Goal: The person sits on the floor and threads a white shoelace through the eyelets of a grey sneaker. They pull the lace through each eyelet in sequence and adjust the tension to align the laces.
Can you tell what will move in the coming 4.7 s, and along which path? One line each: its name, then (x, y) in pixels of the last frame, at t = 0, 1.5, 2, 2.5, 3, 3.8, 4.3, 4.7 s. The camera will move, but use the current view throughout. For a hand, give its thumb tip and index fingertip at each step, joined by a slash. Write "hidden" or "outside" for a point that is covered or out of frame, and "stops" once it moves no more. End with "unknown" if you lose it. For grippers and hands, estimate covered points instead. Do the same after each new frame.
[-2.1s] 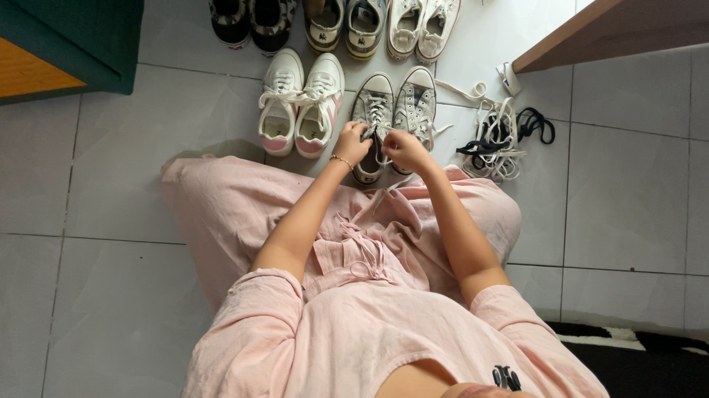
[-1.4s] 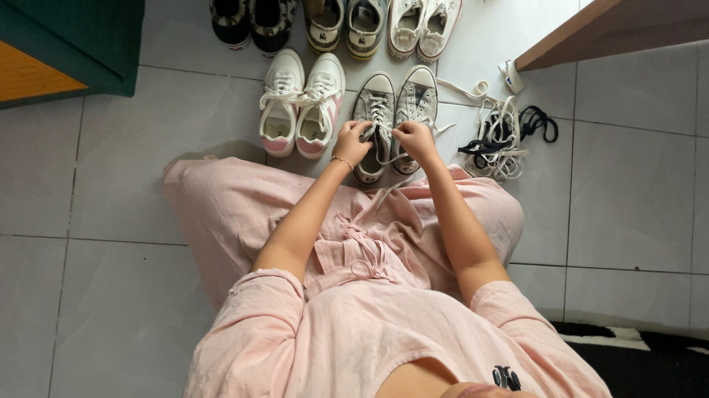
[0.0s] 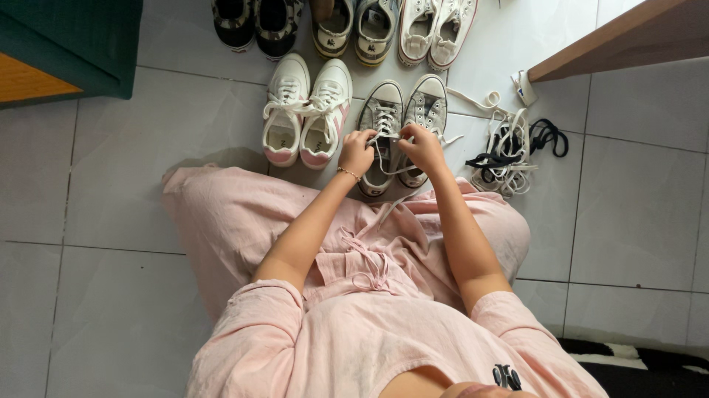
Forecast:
white shoelace: (388, 138) (394, 145) (428, 140) (431, 119) (405, 110) (404, 109) (388, 116) (385, 122)
left hand: (368, 147)/(375, 134) (386, 147)/(386, 147) (431, 132)/(427, 134) (410, 105)/(408, 111) (362, 89)/(363, 95) (365, 63)/(366, 67) (376, 131)/(377, 132) (380, 137)/(378, 135)
right hand: (401, 142)/(403, 134) (403, 154)/(405, 157) (434, 138)/(434, 141) (465, 131)/(463, 132) (481, 130)/(480, 131) (456, 146)/(457, 146) (411, 123)/(409, 124) (400, 125)/(399, 128)

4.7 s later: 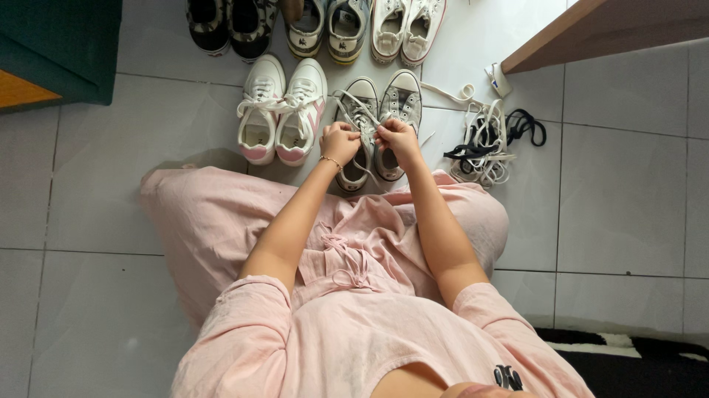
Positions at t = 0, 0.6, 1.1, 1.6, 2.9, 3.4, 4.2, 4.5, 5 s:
white shoelace: (366, 124) (362, 127) (361, 120) (355, 121) (368, 142) (366, 145) (362, 135) stops
left hand: (361, 139)/(359, 137) (359, 141)/(356, 137) (356, 129)/(353, 128) (337, 88)/(336, 85) (372, 148)/(368, 154) (352, 165)/(359, 170) (353, 152)/(350, 139) (349, 145)/(349, 133) (343, 146)/(350, 135)
right hand: (380, 127)/(380, 129) (370, 130)/(369, 132) (360, 140)/(375, 129) (367, 145)/(379, 136) (361, 182)/(357, 175) (375, 152)/(379, 148) (365, 152)/(374, 140) (371, 152)/(377, 145) (372, 153)/(375, 149)

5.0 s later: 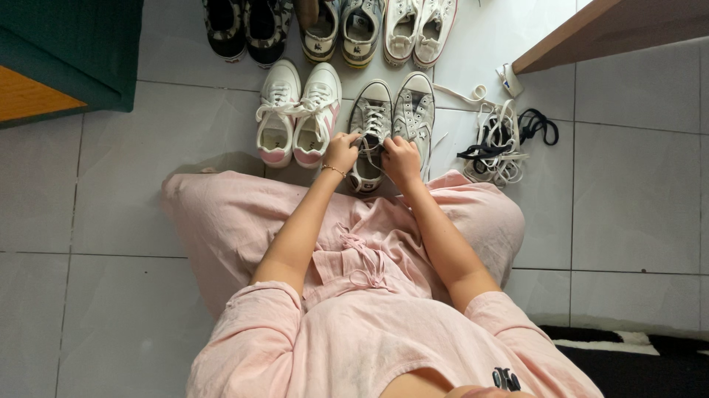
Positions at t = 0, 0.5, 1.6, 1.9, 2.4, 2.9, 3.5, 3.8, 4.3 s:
white shoelace: (372, 135) (372, 137) (386, 122) (392, 116) (411, 85) (412, 81) (386, 120) (372, 131) (382, 125)
left hand: (354, 146)/(360, 135) (353, 147)/(360, 137) (378, 116)/(382, 111) (391, 89)/(393, 84) (413, 64)/(418, 53) (413, 72)/(421, 64) (380, 98)/(385, 105) (351, 148)/(359, 133) (365, 148)/(380, 132)
right hand: (383, 152)/(386, 148) (384, 152)/(386, 150) (396, 123)/(393, 120) (411, 92)/(408, 91) (426, 54)/(421, 48) (425, 75)/(425, 52) (390, 161)/(383, 152) (387, 144)/(386, 132) (396, 147)/(388, 137)

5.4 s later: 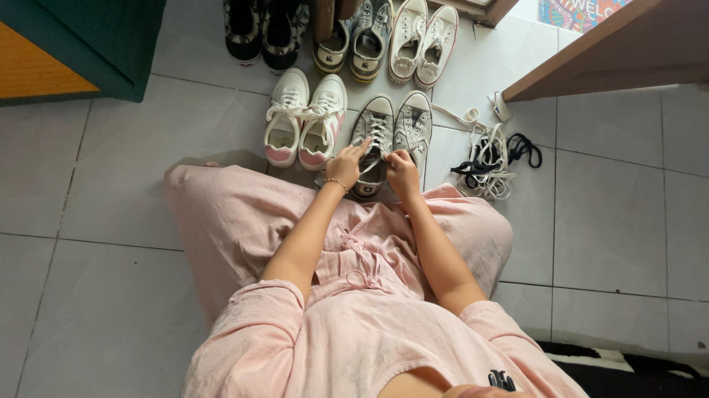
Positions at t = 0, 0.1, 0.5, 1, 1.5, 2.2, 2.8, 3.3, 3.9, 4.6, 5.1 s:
white shoelace: (376, 144) (377, 145) (376, 141) (376, 137) (373, 136) (374, 128) (374, 133) (362, 131) (364, 141) (375, 138) (372, 140)
left hand: (353, 162)/(369, 141) (354, 161)/(370, 140) (357, 163)/(372, 136) (363, 156)/(371, 123) (356, 167)/(352, 161) (377, 153)/(377, 149) (382, 150)/(384, 143) (364, 111)/(368, 108) (295, 147)/(300, 145) (360, 140)/(357, 141) (355, 136)/(352, 144)
right hand: (389, 163)/(385, 157) (389, 163)/(386, 157) (385, 166)/(385, 157) (383, 165)/(382, 156) (376, 160)/(373, 147) (395, 110)/(393, 110) (383, 130)/(377, 125) (362, 135)/(363, 130) (415, 161)/(411, 157) (395, 146)/(396, 147) (428, 144)/(440, 137)

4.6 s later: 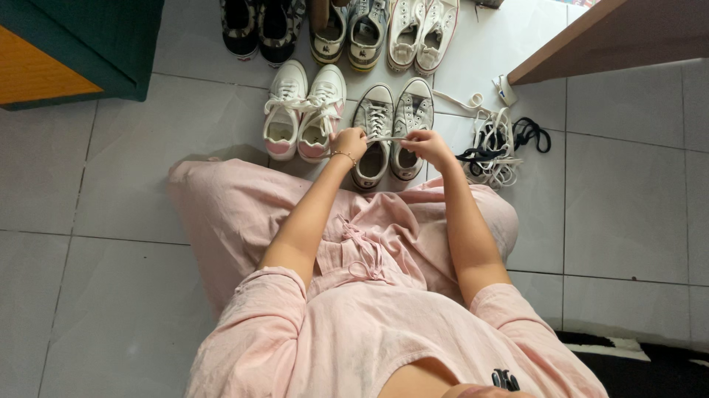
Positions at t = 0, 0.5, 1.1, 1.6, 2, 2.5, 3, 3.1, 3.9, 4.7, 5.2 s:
white shoelace: (382, 136) (379, 138) (373, 133) (373, 129) (380, 116) (372, 126) (371, 125) (374, 129) (367, 145) (383, 139) (381, 132)
left hand: (366, 138)/(363, 139) (362, 134)/(359, 143) (355, 121)/(355, 129) (366, 120)/(367, 127) (338, 105)/(342, 112) (352, 91)/(354, 79) (339, 96)/(339, 87) (324, 94)/(321, 85) (365, 143)/(363, 145) (341, 93)/(334, 69) (382, 126)/(386, 130)
right hand: (403, 143)/(404, 145) (437, 141)/(449, 133) (371, 143)/(373, 138) (377, 121)/(376, 113) (399, 106)/(398, 101) (374, 118)/(367, 117) (380, 123)/(378, 128) (385, 122)/(383, 129) (371, 146)/(371, 150) (417, 122)/(412, 124) (385, 129)/(382, 130)

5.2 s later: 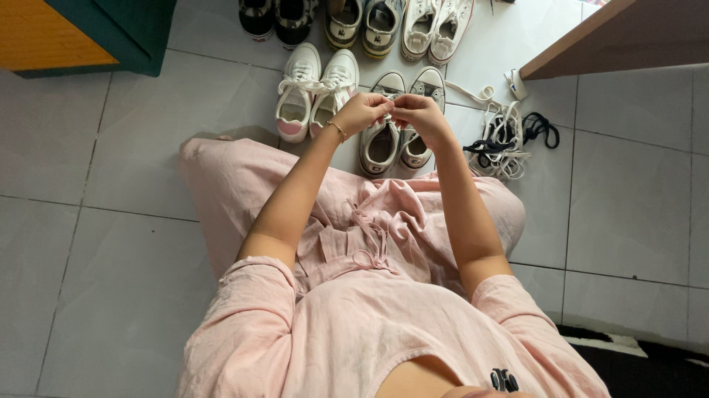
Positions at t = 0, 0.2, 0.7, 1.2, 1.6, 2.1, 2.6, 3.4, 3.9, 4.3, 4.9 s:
grey sneaker: (381, 126) (381, 126) (381, 126) (379, 110) stops
left hand: (390, 106)/(394, 111) (371, 92)/(375, 96) (324, 64)/(329, 68) (370, 108)/(365, 110) (373, 113)/(367, 114) (376, 130)/(376, 118) (371, 123)/(373, 113) (360, 128)/(366, 123) (378, 134)/(373, 122) (373, 132)/(368, 126) (358, 114)/(364, 116)
right hand: (393, 108)/(390, 109) (396, 107)/(393, 108) (394, 128)/(397, 117) (387, 127)/(389, 124) (381, 129)/(384, 123) (384, 127)/(385, 119) (378, 123)/(378, 119) (453, 99)/(455, 100) (455, 97)/(459, 98) (474, 106)/(482, 97) (387, 115)/(386, 115)

